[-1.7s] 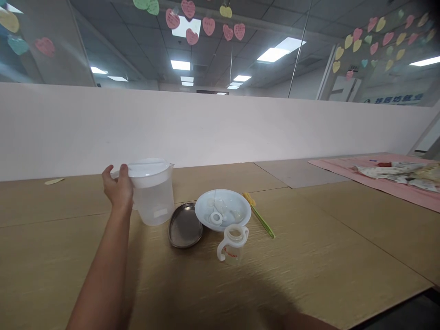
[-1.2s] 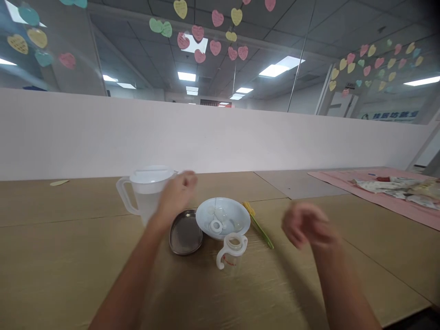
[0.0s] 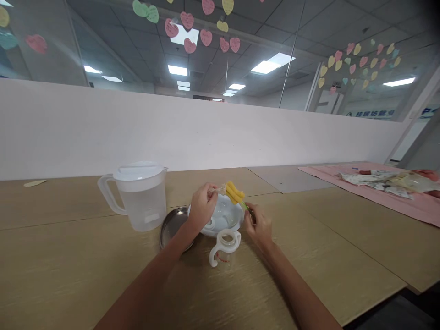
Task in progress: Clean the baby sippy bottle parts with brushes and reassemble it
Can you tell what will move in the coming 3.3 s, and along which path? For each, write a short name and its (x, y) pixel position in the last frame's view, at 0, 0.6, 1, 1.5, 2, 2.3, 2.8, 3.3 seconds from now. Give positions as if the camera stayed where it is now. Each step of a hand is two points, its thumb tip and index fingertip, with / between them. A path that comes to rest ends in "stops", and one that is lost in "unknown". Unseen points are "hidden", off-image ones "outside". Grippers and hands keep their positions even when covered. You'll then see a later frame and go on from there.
weighted straw with round disc: (220, 190) (220, 191) (221, 191) (200, 185) hidden hidden hidden (183, 231)
clear dome cap: (230, 220) (230, 220) (230, 220) (230, 220) (230, 220) (230, 220) (230, 220) (214, 197)
left hand: (214, 193)/(218, 192) (217, 191)/(218, 199) (219, 192)/(222, 199) (199, 188)/(200, 189) unknown

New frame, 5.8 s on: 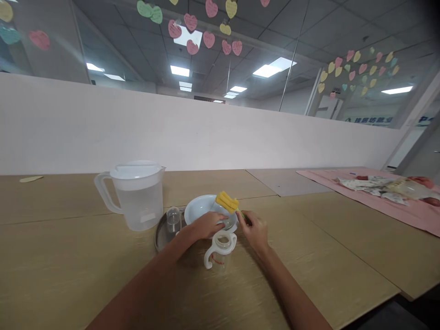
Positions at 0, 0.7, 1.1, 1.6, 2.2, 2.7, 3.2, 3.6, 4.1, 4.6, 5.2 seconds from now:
yellow sponge brush with green handle: (233, 207) (234, 208) (234, 207) (233, 208) (233, 209) (238, 205) (239, 211) (241, 214) (244, 207) (244, 204) (248, 196)
clear silicone nipple: hidden (221, 200) hidden hidden hidden hidden hidden hidden hidden hidden (167, 229)
white screw collar ring: (205, 223) (205, 223) (205, 223) (205, 223) (211, 217) (219, 198) (227, 204) (228, 210) (166, 221) (167, 233) (167, 233)
left hand: (227, 225)/(232, 221) (219, 200)/(216, 193) (190, 205)/(190, 205) (174, 223)/(175, 225) (209, 221)/(208, 219) (221, 202)/(217, 203) (226, 209)/(229, 197) (227, 216)/(232, 201) (166, 223)/(172, 218) (206, 224)/(200, 220) (234, 264)/(240, 229)
right hand: (239, 214)/(239, 216) (239, 214)/(239, 218) (240, 214)/(241, 217) (238, 215)/(240, 218) (238, 215)/(239, 218) (241, 212)/(242, 219) (242, 217)/(241, 219) (243, 220)/(240, 222) (249, 214)/(249, 217) (250, 217)/(248, 213) (254, 214)/(250, 203)

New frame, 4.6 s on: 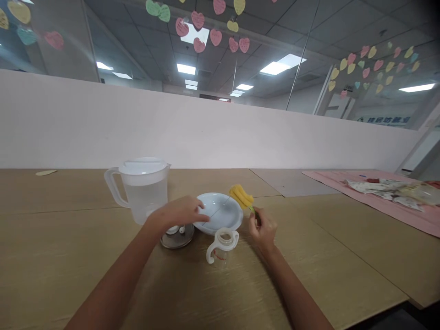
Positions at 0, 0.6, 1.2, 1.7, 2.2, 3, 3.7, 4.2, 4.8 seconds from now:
yellow sponge brush with green handle: (247, 203) (251, 195) (250, 200) (232, 215) (233, 212) (245, 213) (248, 223) stops
thin wire straw brush: (217, 212) (217, 212) (217, 212) (217, 212) (217, 212) (217, 212) (217, 212) (213, 207) (225, 174)
weighted straw with round disc: (182, 229) (182, 229) (182, 229) (182, 229) (182, 229) (182, 229) (182, 229) (182, 229) (182, 210)
clear sippy bottle with white handles: (223, 247) (231, 249) (210, 189) (208, 198) (204, 192) (242, 251) (227, 249) stops
left hand: (209, 221)/(203, 217) (235, 260)/(243, 228) (220, 198)/(215, 178) (221, 207)/(227, 205) (217, 203)/(223, 198) (255, 272)/(258, 229) (193, 216)/(191, 218) (186, 222)/(189, 223) (182, 211)/(182, 212)
right hand: (253, 216)/(251, 212) (256, 213)/(253, 203) (254, 217)/(248, 209) (242, 222)/(238, 219) (246, 220)/(242, 219) (253, 225)/(252, 221) (226, 204)/(222, 203) (222, 207)/(216, 207) (234, 186)/(227, 186)

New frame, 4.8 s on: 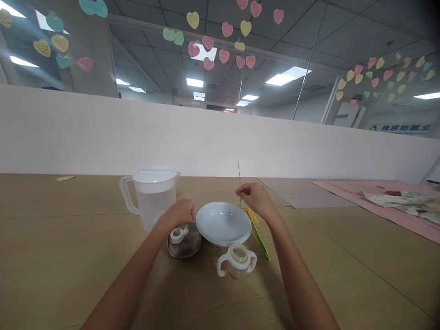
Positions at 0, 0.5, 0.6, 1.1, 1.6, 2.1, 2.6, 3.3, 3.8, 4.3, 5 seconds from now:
thin wire straw brush: (239, 185) (262, 170) (262, 173) (266, 172) (256, 174) (250, 176) (254, 176) (272, 176) (269, 178) (257, 178) (258, 179)
weighted straw with round disc: (192, 217) (211, 198) (214, 201) (220, 195) (219, 198) (219, 194) (216, 198) (216, 191) (217, 191) (217, 197) (222, 196)
left hand: (190, 218)/(191, 219) (212, 202)/(218, 203) (216, 203)/(221, 207) (221, 199)/(223, 207) (217, 199)/(219, 207) stops
right hand: (243, 195)/(236, 194) (241, 178)/(241, 174) (238, 181)/(237, 179) (242, 180)/(240, 179) (236, 184)/(234, 185) (235, 182)/(234, 184) (236, 183)/(234, 184) (247, 177)/(247, 177) (244, 179)/(242, 180) (240, 184)/(235, 184) (239, 183)/(234, 184)

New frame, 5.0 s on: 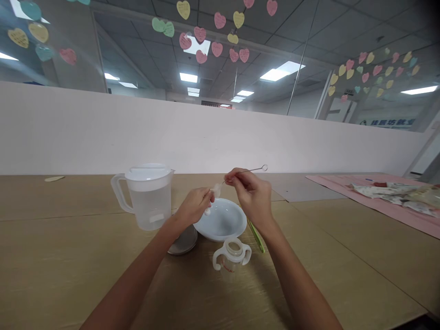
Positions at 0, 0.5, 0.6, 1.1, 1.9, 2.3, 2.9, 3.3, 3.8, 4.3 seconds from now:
thin wire straw brush: (243, 172) (251, 170) (250, 171) (249, 171) (235, 185) (227, 187) (234, 182) (238, 179) (235, 182) hidden
weighted straw with round disc: (216, 192) (213, 192) (211, 188) (215, 188) (220, 194) (217, 196) (226, 185) (232, 183) (229, 185) (226, 188)
left hand: (212, 193)/(212, 205) (211, 193)/(212, 205) (213, 194)/(214, 206) (216, 192)/(210, 208) (221, 199)/(220, 211) (219, 198)/(218, 212) (221, 196)/(225, 190) (216, 199)/(226, 193) (225, 209)/(216, 179) (226, 200)/(228, 194)
right hand: (232, 179)/(227, 180) (233, 177)/(232, 179) (233, 177)/(232, 179) (235, 177)/(233, 179) (250, 172)/(233, 184) (236, 172)/(223, 189) (231, 174)/(228, 184) (240, 169)/(244, 187) (239, 170)/(241, 188) (229, 175)/(238, 191)

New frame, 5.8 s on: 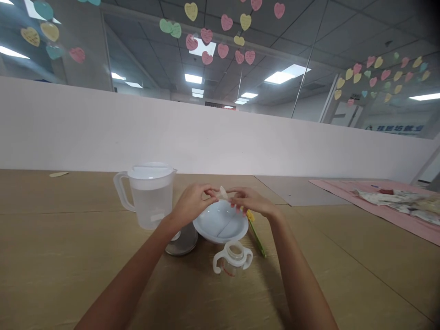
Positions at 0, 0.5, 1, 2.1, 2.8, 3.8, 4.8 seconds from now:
weighted straw with round disc: (223, 193) (226, 200) hidden (228, 217) (229, 233) (227, 248) (233, 244)
clear silicone nipple: hidden hidden hidden (173, 231) (192, 202) (212, 194) (242, 200)
white screw collar ring: (175, 236) (175, 236) (175, 236) (174, 235) (192, 207) (214, 197) (247, 213)
left hand: (219, 198)/(220, 195) (227, 222)/(223, 223) unknown
right hand: (230, 201)/(228, 196) (227, 205)/(226, 206) (231, 230)/(228, 229) (236, 224)/(233, 224) (241, 228)/(236, 227) (207, 200)/(210, 176) (238, 204)/(237, 209)

